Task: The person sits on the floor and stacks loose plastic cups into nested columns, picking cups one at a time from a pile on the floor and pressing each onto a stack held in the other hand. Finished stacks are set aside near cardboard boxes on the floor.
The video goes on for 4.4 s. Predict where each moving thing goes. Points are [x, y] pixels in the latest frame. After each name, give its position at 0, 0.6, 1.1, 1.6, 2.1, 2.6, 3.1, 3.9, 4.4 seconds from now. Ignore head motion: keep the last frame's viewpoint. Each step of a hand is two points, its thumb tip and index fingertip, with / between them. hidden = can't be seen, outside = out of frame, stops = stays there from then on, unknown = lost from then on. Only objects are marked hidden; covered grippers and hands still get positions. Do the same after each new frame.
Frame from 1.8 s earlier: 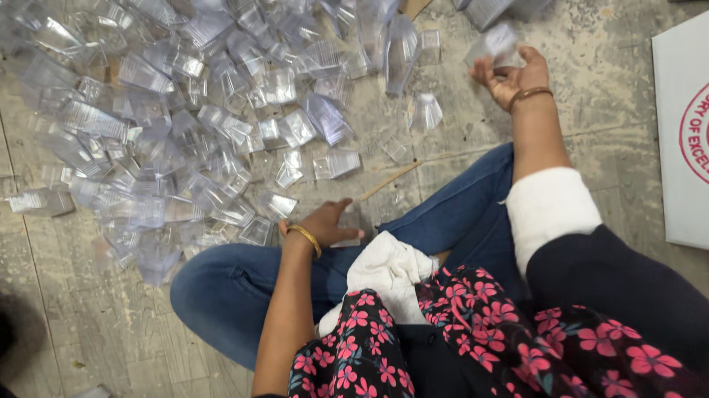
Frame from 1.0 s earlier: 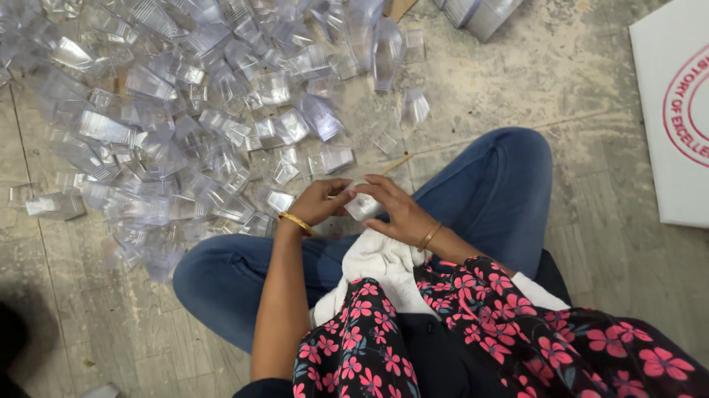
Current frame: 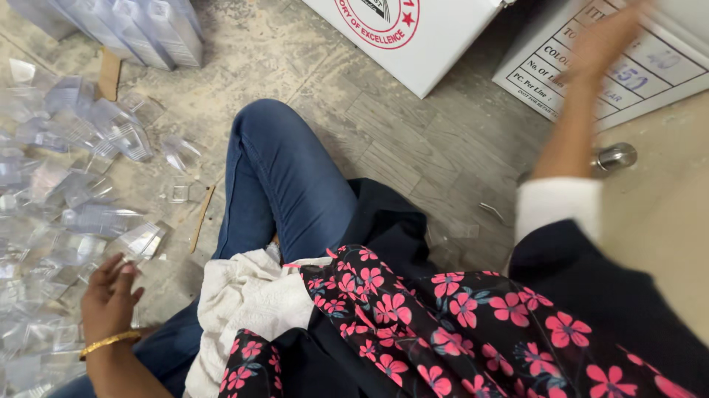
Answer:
white towel: [253, 304] [253, 304] [253, 304] [264, 279] [144, 297] [233, 255] [255, 245] [252, 254] [252, 254]
left hand: [125, 268]/[114, 257] [55, 329]/outside [77, 275]/[18, 285] [261, 298]/[240, 290] [5, 378]/outside [162, 298]/[151, 279] [214, 277]/[213, 265] [169, 248]/[166, 226] [132, 237]/[127, 227]

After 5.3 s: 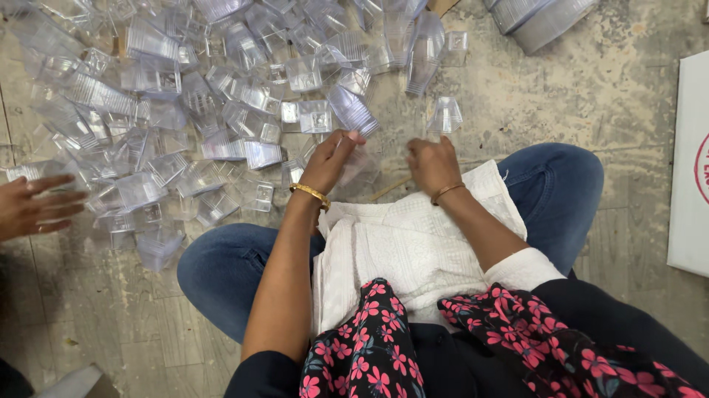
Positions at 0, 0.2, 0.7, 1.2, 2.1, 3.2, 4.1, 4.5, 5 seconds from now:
tall stack of clear cups: [354, 166] [365, 172] [357, 170] [351, 167] [356, 200] [362, 180] [351, 185] [350, 182] [376, 198]
long curved stack of clear cups: [425, 52] [425, 52] [425, 52] [402, 81] stops
left hand: [355, 137]/[360, 139] [371, 154]/[366, 146] [361, 137]/[354, 145] [354, 137]/[347, 141] [356, 185]/[354, 168] [359, 178]/[361, 156] [351, 171]/[348, 150] [349, 163]/[342, 155] [384, 189]/[380, 158]
right hand: [412, 157]/[410, 147] [400, 154]/[392, 147] [422, 25]/outside [393, 92]/[395, 40] [404, 149]/[399, 142] [389, 169]/[382, 167] [406, 158]/[403, 155] [389, 155]/[379, 148] [390, 172]/[385, 171]

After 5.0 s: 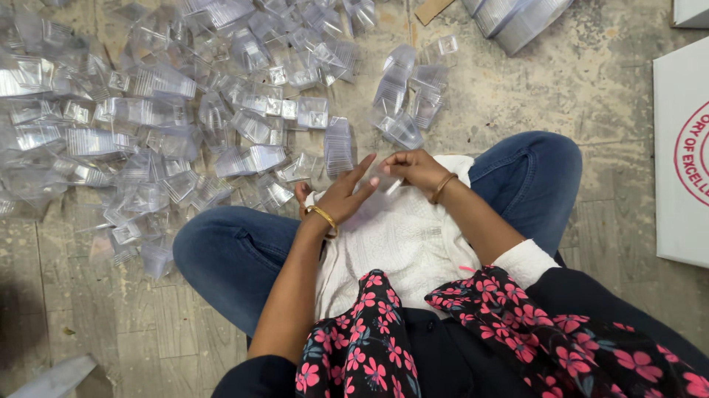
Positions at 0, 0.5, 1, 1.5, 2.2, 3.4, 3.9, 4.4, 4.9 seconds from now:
tall stack of clear cups: [371, 193] [353, 180] [353, 178] [359, 188] [355, 189] [358, 183] [370, 184] [346, 171] [358, 183]
long curved stack of clear cups: [394, 80] [394, 80] [394, 80] [394, 80] [394, 80] [403, 113] [395, 149] hidden hidden
left hand: [378, 182]/[374, 155] [350, 150]/[350, 150] [347, 145]/[347, 147] [360, 155]/[358, 150] [354, 158]/[352, 158] [345, 153]/[351, 152] [364, 163]/[365, 153] [323, 145]/[333, 132] [349, 153]/[356, 141]
right hand: [385, 169]/[380, 169] [388, 142]/[410, 94] [409, 164]/[410, 157] [415, 152]/[416, 149] [403, 160]/[410, 126] [414, 100]/[414, 95] [406, 141]/[402, 140] [376, 175]/[377, 155] [408, 122]/[407, 121]

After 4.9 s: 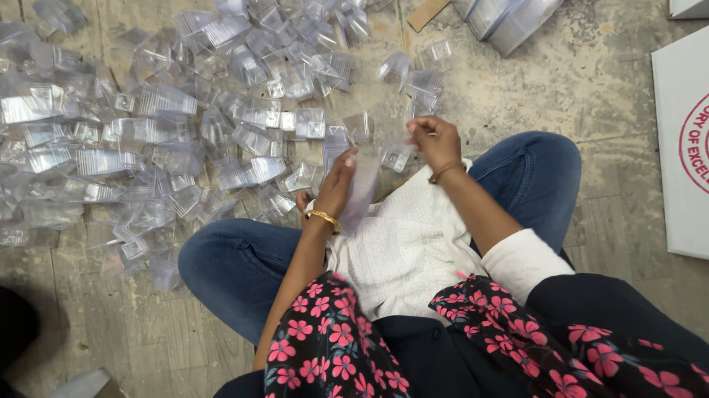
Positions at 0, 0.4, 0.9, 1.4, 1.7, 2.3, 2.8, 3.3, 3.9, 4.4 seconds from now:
tall stack of clear cups: [359, 190] [355, 184] [344, 169] [333, 174] [338, 179] [359, 197] [532, 13] [547, 29] stops
medium stack of clear cups: [251, 172] [251, 172] [251, 172] [251, 172] [251, 172] [251, 172] [251, 172] [260, 173] [330, 140] [325, 135]
left hand: [349, 161]/[356, 149] [335, 154]/[346, 139] [315, 149]/[318, 131] [298, 154]/[310, 138] [300, 155]/[329, 142] [327, 163]/[353, 155] [318, 162]/[323, 153] [238, 158]/[203, 178] [324, 119]/[314, 108] [298, 155]/[294, 142]
right hand: [406, 127]/[405, 126] [384, 159]/[373, 155] [365, 208]/[364, 172] [360, 221]/[355, 180] [369, 224]/[361, 163] [368, 252]/[346, 181] [529, 13]/[520, 21] [492, 57]/[498, 48] [446, 110]/[451, 89] [393, 181]/[392, 164]

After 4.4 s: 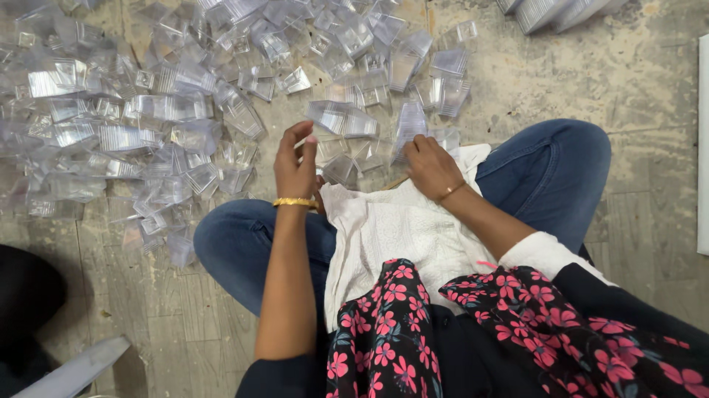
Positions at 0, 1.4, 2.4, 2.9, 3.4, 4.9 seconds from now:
stack of clear cups: hidden [367, 162] [379, 155] [382, 152] [383, 152] [368, 163]
left hand: [314, 138]/[310, 124] [370, 142]/[366, 137] [379, 165]/[368, 139] [366, 148]/[367, 149] [349, 150]/[335, 124] [358, 149]/[364, 140]
right hand: [409, 168]/[408, 151] [382, 175]/[382, 139] [398, 166]/[390, 143] [401, 168]/[396, 147] [390, 169]/[387, 149] [377, 145]/[368, 134]

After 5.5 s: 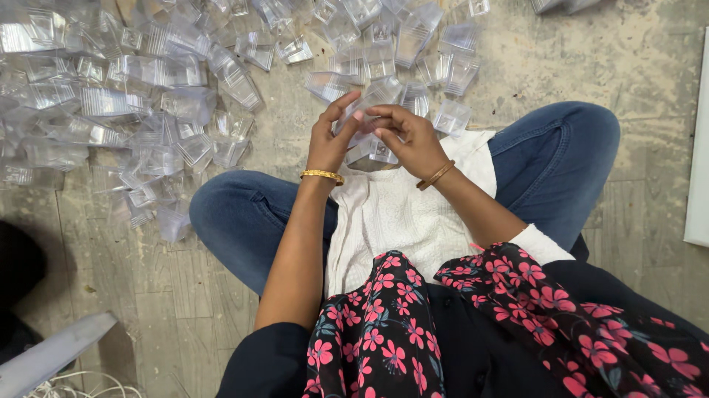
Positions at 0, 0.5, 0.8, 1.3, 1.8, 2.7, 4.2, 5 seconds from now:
stack of clear cups: [368, 116] [392, 88] [439, 81] [432, 83] [414, 94] [372, 118] [379, 161] [352, 143]
left hand: [361, 114]/[357, 94] [338, 105]/[327, 86] [308, 100]/[303, 92] [340, 107]/[321, 91] [361, 119]/[348, 103] [376, 124]/[365, 92] [377, 132]/[377, 121] [340, 108]/[351, 108]
right hand: [378, 133]/[370, 109] [417, 97]/[417, 81] [462, 87]/[466, 73] [450, 93]/[454, 79] [432, 104]/[433, 88] [388, 129]/[381, 111] [392, 136]/[389, 134] [375, 130]/[368, 111]

